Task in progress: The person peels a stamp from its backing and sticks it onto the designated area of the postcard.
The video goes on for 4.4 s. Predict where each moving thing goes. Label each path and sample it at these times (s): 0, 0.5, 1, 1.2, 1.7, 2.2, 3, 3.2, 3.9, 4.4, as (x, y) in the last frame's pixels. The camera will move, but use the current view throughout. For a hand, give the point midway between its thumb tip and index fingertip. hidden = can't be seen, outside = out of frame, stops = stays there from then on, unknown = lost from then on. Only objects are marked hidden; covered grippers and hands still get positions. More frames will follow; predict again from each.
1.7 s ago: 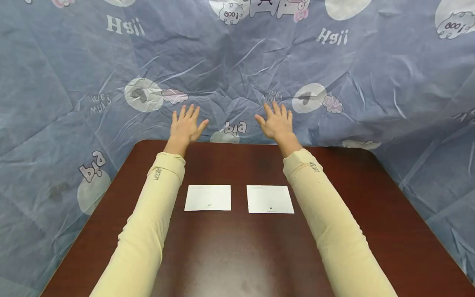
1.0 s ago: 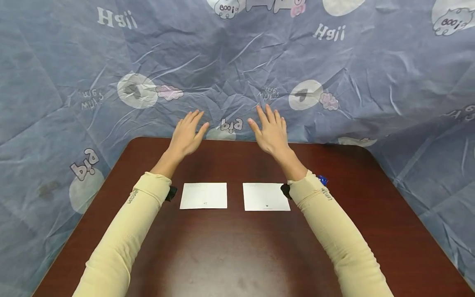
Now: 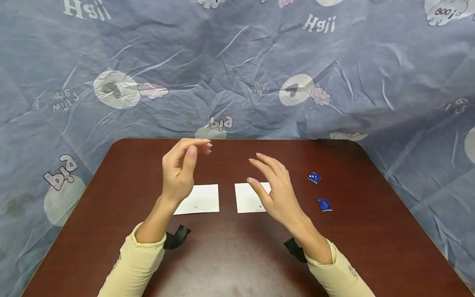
blue postage stamp: (325, 205) (325, 205) (325, 205) (322, 200) (322, 200) (315, 183) (251, 159) (235, 159) (217, 154) (218, 155)
left hand: (206, 144) (221, 175) (219, 175) (217, 172) (214, 169) (215, 165) (225, 154) (226, 153) (216, 152) (219, 151)
right hand: (254, 170) (277, 194) (319, 193) (328, 197) (331, 200) (323, 180) (258, 157) (242, 157) (219, 152) (218, 153)

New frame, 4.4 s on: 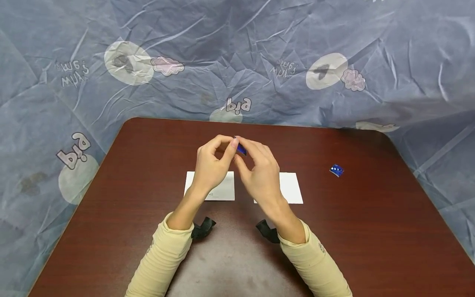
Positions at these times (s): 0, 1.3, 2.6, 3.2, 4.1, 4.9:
blue postage stamp: (241, 148) (249, 152) (243, 149) (251, 145) (248, 141) (248, 141)
left hand: (242, 143) (251, 145) (249, 139) (251, 146) stops
right hand: (241, 146) (254, 149) (254, 149) (256, 146) (253, 146) (253, 145)

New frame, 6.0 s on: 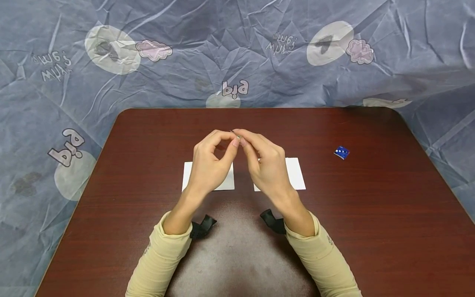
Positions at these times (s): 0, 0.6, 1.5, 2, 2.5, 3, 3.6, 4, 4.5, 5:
blue postage stamp: (237, 134) (237, 135) (238, 135) (239, 136) (240, 137) (242, 137) (243, 138) (245, 139) stops
right hand: (244, 135) (244, 135) (244, 135) (245, 135) (247, 134) (247, 134) (249, 133) (250, 132) (252, 132) (254, 131)

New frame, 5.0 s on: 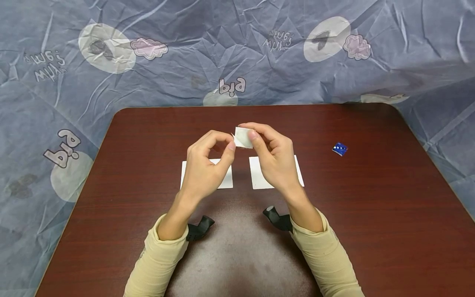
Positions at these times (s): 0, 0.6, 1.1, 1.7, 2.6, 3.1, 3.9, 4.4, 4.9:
blue postage stamp: (244, 137) (249, 135) (253, 131) (252, 131) stops
small white stamp backing paper: (235, 142) (237, 142) (230, 134) (205, 114) (151, 114) (142, 129) (141, 146) stops
left hand: (238, 144) (238, 146) (229, 139) (208, 123) (158, 121) (148, 134) (141, 145) (125, 127) (134, 110)
right hand: (250, 129) (255, 126) (261, 123) (261, 123) (256, 125) unknown

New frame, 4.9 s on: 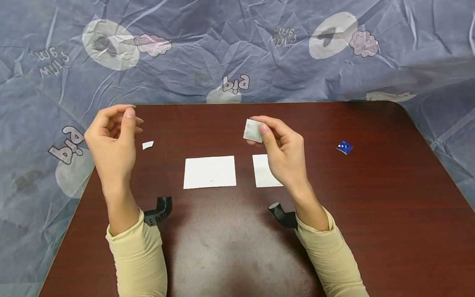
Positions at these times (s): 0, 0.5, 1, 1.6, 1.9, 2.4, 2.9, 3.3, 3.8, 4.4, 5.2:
blue postage stamp: (254, 130) (252, 131) (237, 133) (239, 136) (238, 139) (236, 137) (234, 143) (235, 143) (232, 147) (231, 146) (230, 161)
left hand: (139, 108) (243, 147) (243, 138) (241, 141) (240, 142) (239, 140) (240, 138) (242, 138) (237, 141) (220, 152) (218, 170)
right hand: (262, 122) (259, 124) (243, 135) (246, 132) (245, 136) (246, 137) (247, 140) (245, 141) (241, 149) (239, 145) (237, 159)

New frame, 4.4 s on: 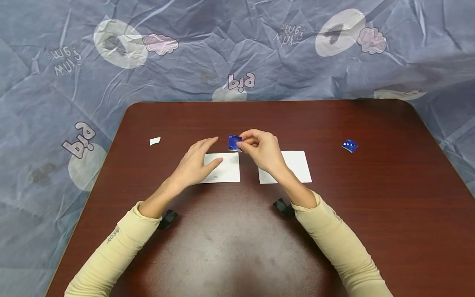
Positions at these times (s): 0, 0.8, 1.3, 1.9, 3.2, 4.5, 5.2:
blue postage stamp: (235, 143) (235, 158) stops
left hand: (225, 149) (223, 167) (228, 166) (230, 168) unknown
right hand: (244, 142) (242, 157) (240, 155) (239, 155) (239, 154) (241, 148) (234, 143)

